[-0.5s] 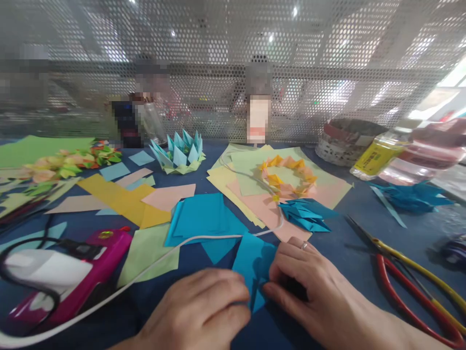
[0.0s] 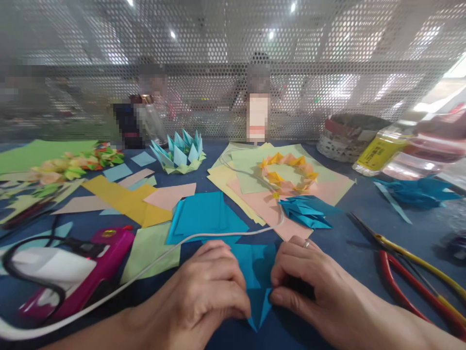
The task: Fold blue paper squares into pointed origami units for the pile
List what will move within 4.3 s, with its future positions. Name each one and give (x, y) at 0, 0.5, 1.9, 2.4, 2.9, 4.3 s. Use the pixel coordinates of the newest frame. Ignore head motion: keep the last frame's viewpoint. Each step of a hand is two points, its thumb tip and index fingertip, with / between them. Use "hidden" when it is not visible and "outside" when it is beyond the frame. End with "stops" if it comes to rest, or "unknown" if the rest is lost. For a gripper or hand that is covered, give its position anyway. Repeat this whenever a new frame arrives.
left hand: (241, 296)/(246, 323) (241, 287)/(251, 291) (250, 290)/(253, 305) (244, 291)/(251, 295) (243, 287)/(246, 296) (237, 287)/(246, 292)

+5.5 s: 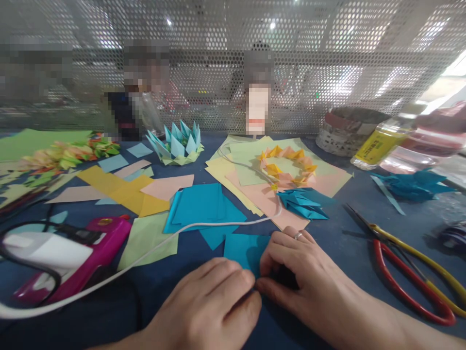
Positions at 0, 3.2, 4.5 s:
blue origami paper piece: (248, 258) (256, 272) (261, 306)
left hand: (240, 292)/(255, 306) (265, 321)/(262, 286) (239, 319)/(252, 325)
right hand: (265, 277)/(271, 281) (282, 250)/(264, 241) (281, 276)/(268, 296)

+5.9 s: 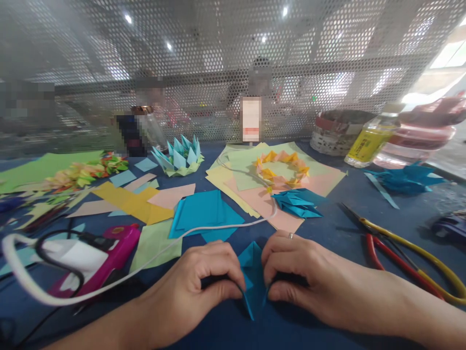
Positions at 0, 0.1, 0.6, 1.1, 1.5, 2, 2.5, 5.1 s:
left hand: (241, 284)/(246, 297) (242, 280)/(247, 295) (241, 279)/(252, 280) (240, 280)/(247, 289) (243, 278)/(247, 289) (238, 278)/(241, 284) (253, 278)/(250, 286) (244, 313)/(246, 303)
right hand: (265, 292)/(274, 301) (261, 287)/(273, 297) (256, 282)/(270, 295) (265, 313)/(259, 311) (256, 287)/(262, 285) (258, 282)/(271, 288) (260, 286)/(268, 282) (278, 279)/(267, 260)

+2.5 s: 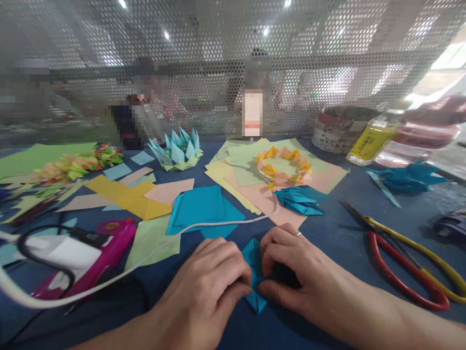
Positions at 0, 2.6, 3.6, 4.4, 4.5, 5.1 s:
blue origami paper piece: (255, 277) (256, 275) (259, 279) (261, 258) (259, 264) (261, 272)
left hand: (256, 277)/(253, 285) (247, 313)/(248, 303) (270, 244)/(265, 240) (255, 262)/(243, 253) (250, 264)/(240, 256) (239, 280)/(260, 286)
right hand: (263, 284)/(272, 281) (282, 277)/(270, 258) (280, 243)/(273, 243) (290, 265)/(275, 284) (292, 267)/(266, 271) (289, 282)/(287, 312)

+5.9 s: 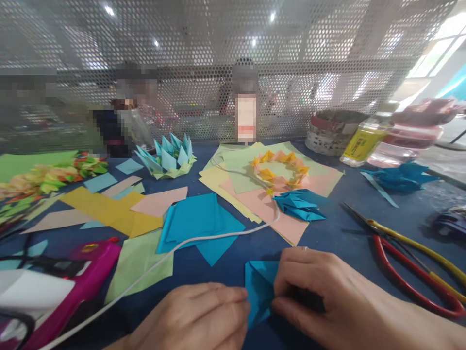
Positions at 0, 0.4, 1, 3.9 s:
blue origami paper piece: (260, 289) (259, 286) (259, 285) (291, 324)
right hand: (276, 294)/(287, 310) (284, 294)/(287, 307) (283, 295)/(290, 311) (294, 277)/(260, 254)

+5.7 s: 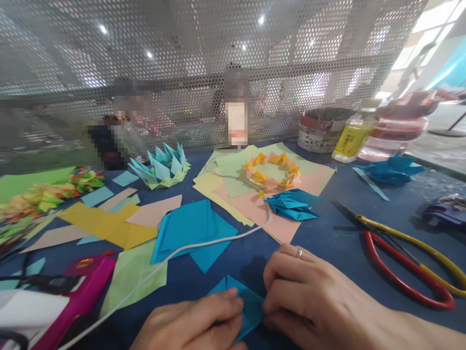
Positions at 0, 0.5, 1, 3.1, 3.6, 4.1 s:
blue origami paper piece: (245, 304) (246, 299) (244, 300) (228, 300) (231, 318) (238, 322)
right hand: (269, 304)/(274, 330) (263, 296)/(270, 312) (268, 293)/(270, 304) (268, 296)/(241, 308) (270, 298)/(239, 304) (276, 291)/(253, 286)

